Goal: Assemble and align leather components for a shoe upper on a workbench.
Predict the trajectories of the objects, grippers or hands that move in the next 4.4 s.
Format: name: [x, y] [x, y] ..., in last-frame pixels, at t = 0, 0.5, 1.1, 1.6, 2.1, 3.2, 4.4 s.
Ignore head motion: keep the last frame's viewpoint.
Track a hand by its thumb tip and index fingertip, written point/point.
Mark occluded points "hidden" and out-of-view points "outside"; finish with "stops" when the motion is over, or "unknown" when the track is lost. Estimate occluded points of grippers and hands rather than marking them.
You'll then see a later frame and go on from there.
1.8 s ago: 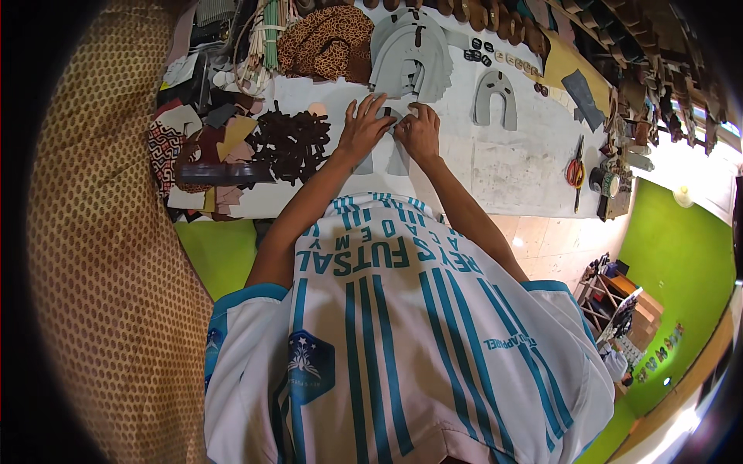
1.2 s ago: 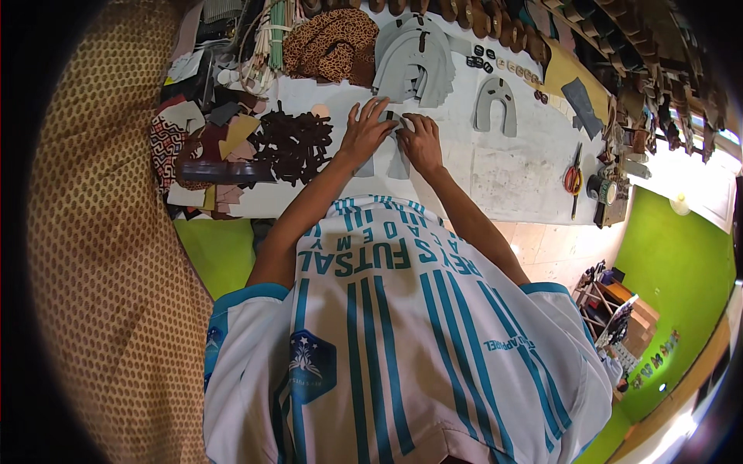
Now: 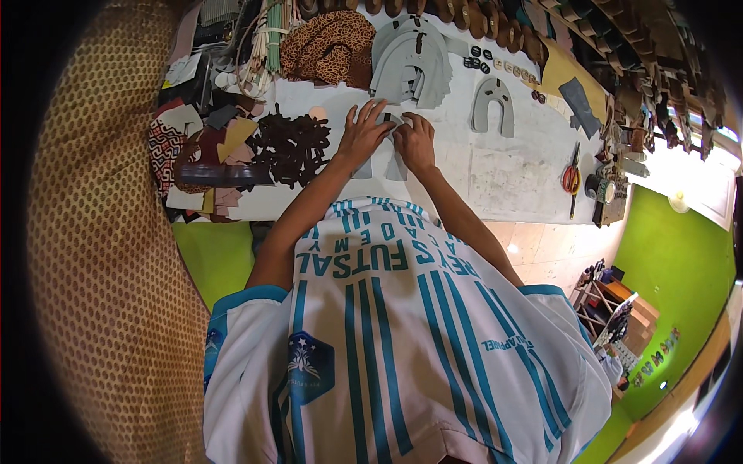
grey U-shaped leather shoe upper: [388, 136] [388, 135] [388, 136] [386, 137] [388, 134] [403, 154] [399, 177]
small dark brown leather strip: [396, 129] [396, 129] [396, 129] [397, 126] [396, 130] [405, 144] hidden
right hand: [396, 135]/[398, 130] [397, 133]/[401, 129] [399, 135]/[401, 128] [396, 134]/[397, 128] [399, 132]/[403, 122] [426, 155]/[424, 147] [409, 176]/[418, 170]

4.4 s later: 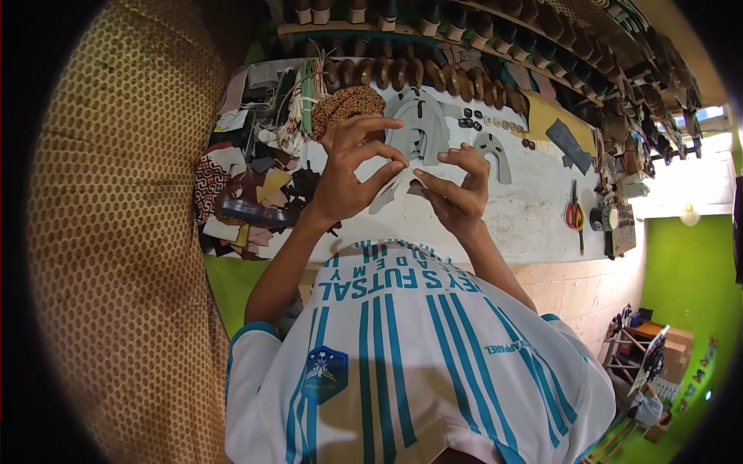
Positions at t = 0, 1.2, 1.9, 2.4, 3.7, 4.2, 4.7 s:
grey U-shaped leather shoe upper: [402, 184] [421, 192] [407, 190] [411, 192] [422, 183] [422, 182] [410, 182]
left hand: [403, 171]/[401, 165] [409, 171]/[408, 161] [409, 171]/[407, 162] [405, 176]/[406, 168] [419, 184]/[412, 157] [432, 193]/[419, 152] [397, 186]/[389, 185]
right hand: [411, 189]/[415, 177] [433, 183]/[428, 165] [435, 188]/[427, 176] [430, 187]/[425, 175] [437, 176]/[437, 172] [438, 171]/[442, 174] [428, 189]/[431, 191]

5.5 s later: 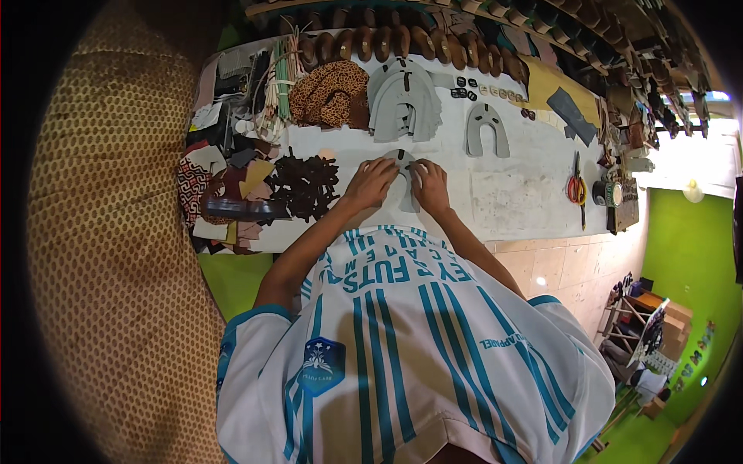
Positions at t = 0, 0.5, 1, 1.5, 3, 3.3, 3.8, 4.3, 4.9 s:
left hand: [389, 184]/[397, 164] [390, 189]/[401, 167] [395, 168]/[402, 149] [398, 170]/[397, 163] [397, 162]/[396, 156] [397, 164]/[393, 159] [398, 160]/[394, 154] [394, 167]/[386, 155] [393, 165]/[388, 156]
right hand: [415, 177]/[414, 164] [412, 177]/[416, 168] [410, 173]/[420, 162] [411, 176]/[414, 165] [413, 169]/[414, 166] [413, 173]/[413, 169] [410, 170]/[412, 168] [414, 162]/[420, 161] [415, 169]/[422, 166]

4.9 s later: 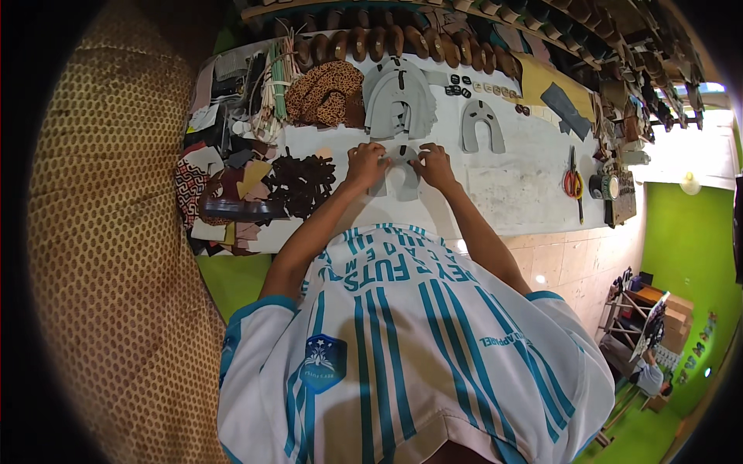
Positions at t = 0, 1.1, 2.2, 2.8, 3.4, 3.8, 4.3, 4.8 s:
small dark brown leather strip: hidden hidden hidden hidden hidden [329, 184] [348, 194] [386, 173]
left hand: [390, 163]/[385, 154] [400, 183]/[402, 154] [397, 207]/[392, 175] [348, 217]/[349, 201] [294, 190]/[290, 185] [299, 193]/[295, 190] [344, 198]/[339, 195] [384, 176]/[380, 176]
right hand: [412, 167]/[419, 164] [409, 180]/[416, 155] [400, 185]/[410, 159] [386, 212]/[393, 185] [336, 196]/[333, 179] [331, 189]/[330, 179] [354, 193]/[355, 190] [399, 182]/[399, 177]

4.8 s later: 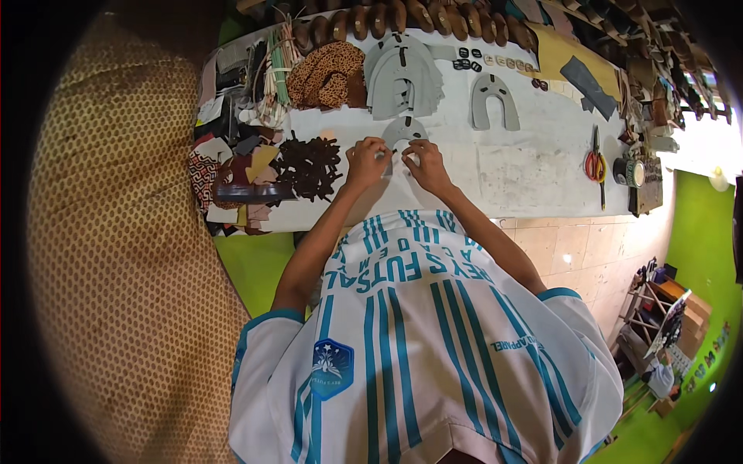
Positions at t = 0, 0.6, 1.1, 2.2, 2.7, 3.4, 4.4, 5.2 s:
small dark brown leather strip: [392, 152] [389, 137] stops
left hand: [390, 155]/[387, 155] [390, 142]/[388, 134] [392, 142]/[389, 136] [392, 140]/[389, 134] [393, 139]/[390, 131] [393, 140]/[390, 132] [395, 140]/[393, 133] [394, 144]/[391, 138]
right hand: [405, 160]/[405, 156] [408, 142]/[401, 123] [406, 145]/[399, 124] stops

